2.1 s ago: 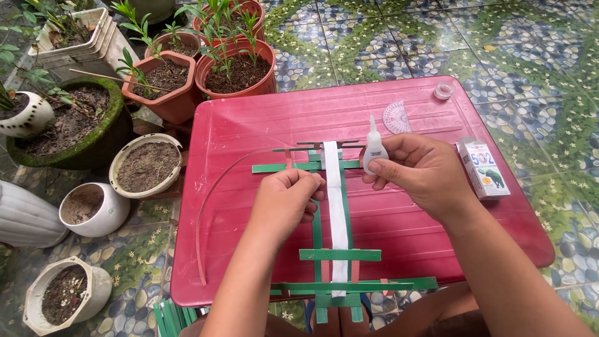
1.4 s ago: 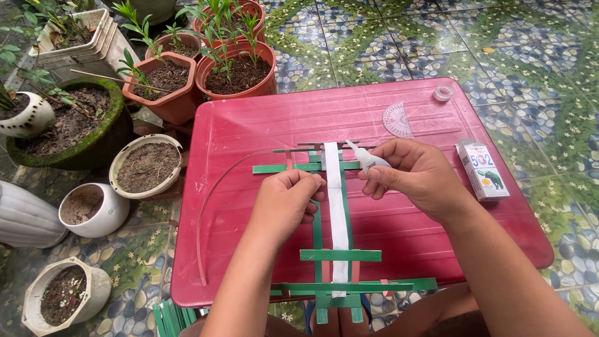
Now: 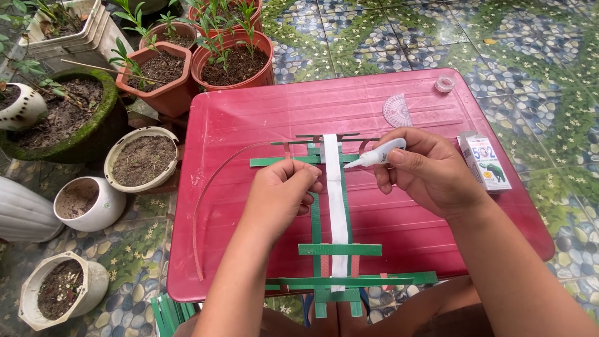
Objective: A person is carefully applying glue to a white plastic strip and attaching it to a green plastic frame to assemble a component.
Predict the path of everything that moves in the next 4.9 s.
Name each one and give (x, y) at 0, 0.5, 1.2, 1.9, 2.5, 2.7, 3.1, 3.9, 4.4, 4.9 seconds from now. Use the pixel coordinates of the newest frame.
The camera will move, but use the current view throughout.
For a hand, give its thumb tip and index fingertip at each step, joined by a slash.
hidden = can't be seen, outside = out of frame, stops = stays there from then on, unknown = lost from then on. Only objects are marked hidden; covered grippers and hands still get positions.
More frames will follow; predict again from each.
small white glue bottle: (379, 154) (378, 152) (376, 154) (371, 157) (370, 159) (370, 159) (370, 160) stops
left hand: (316, 174)/(320, 179) (316, 175)/(320, 178) (325, 177)/(327, 187) (318, 178)/(324, 185) (337, 205)/(336, 213) stops
right hand: (391, 153)/(373, 147) (389, 154)/(373, 146) (382, 153)/(373, 148) (374, 159)/(368, 151) (373, 161)/(367, 153) (372, 162)/(367, 154) (371, 162)/(366, 154) stops

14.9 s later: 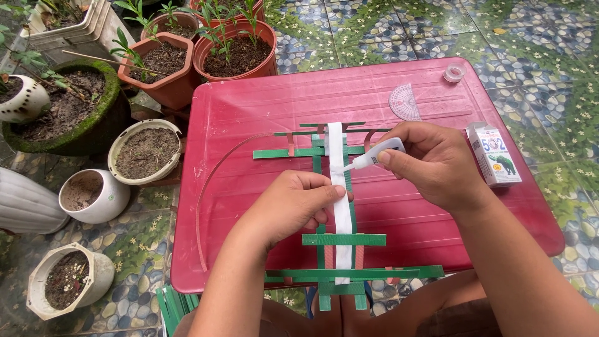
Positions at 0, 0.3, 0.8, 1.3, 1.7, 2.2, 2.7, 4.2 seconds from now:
small white glue bottle: (377, 154) (383, 151) (392, 138) (406, 113) (414, 109) (357, 148) (341, 146) (378, 172)
translucent pointed glue cap: hidden hidden hidden hidden hidden hidden (442, 149) (409, 144)
left hand: (341, 193)/(340, 204) (341, 193)/(340, 204) (342, 193)/(340, 202) (343, 193)/(340, 200) (328, 157)/(316, 146) (371, 156)/(363, 149) (348, 157)/(339, 164) (393, 186)/(392, 183)
right hand: (378, 155)/(374, 151) (384, 155)/(380, 148) (403, 138)/(394, 131) (415, 125)/(401, 118) (419, 125)/(402, 119) (387, 157)/(374, 145) (439, 154)/(445, 148) (418, 148)/(401, 139)

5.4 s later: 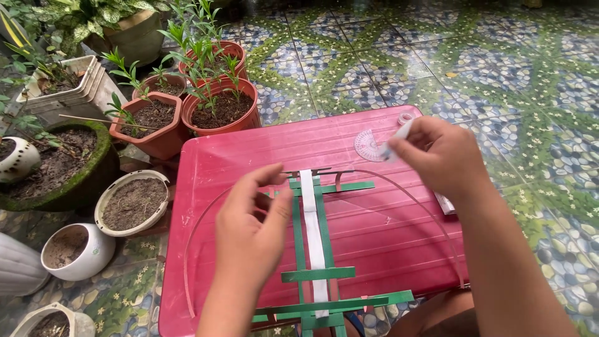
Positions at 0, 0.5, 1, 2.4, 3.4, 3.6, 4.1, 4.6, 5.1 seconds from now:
small white glue bottle: (397, 142) (430, 145) (431, 145) (424, 152) stops
translucent pointed glue cap: (407, 126) (438, 134) (441, 133) (434, 141) stops
left hand: (290, 194)/(284, 169) (257, 187)/(261, 173) (257, 187)/(262, 176) (296, 200)/(302, 213) (309, 202)/(306, 221) (311, 205)/(308, 222) (279, 188)/(289, 190) (274, 185)/(282, 193) (309, 198)/(307, 216)
right hand: (392, 145)/(395, 148) (429, 145)/(434, 149) (427, 143)/(439, 149) (335, 189)/(330, 195) (326, 197)/(323, 207) (327, 197)/(324, 206) (330, 192)/(325, 203) stops

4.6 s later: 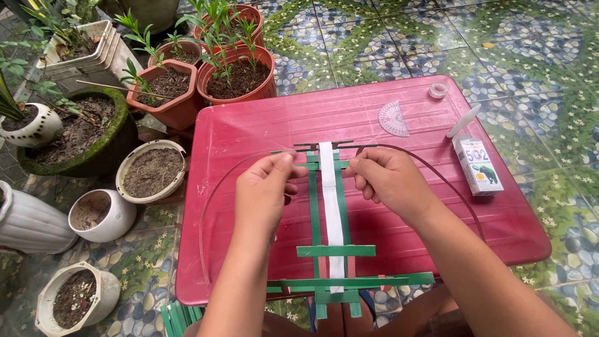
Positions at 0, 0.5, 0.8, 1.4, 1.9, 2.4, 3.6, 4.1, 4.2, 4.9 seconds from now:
left hand: (291, 155)/(299, 165) (327, 171)/(324, 190) (332, 179)/(328, 196) (268, 148)/(285, 162) (170, 141)/(191, 134) (203, 138)/(216, 137) (329, 172)/(325, 190) (335, 178)/(331, 191) (328, 170)/(329, 188) (303, 158)/(315, 175)
right hand: (353, 162)/(347, 173) (352, 163)/(346, 174) (351, 162)/(347, 174) (356, 160)/(351, 172) (370, 147)/(359, 162) (369, 150)/(360, 158) (358, 160)/(352, 170) (359, 160)/(354, 170) (360, 160)/(354, 169) (364, 156)/(357, 164)

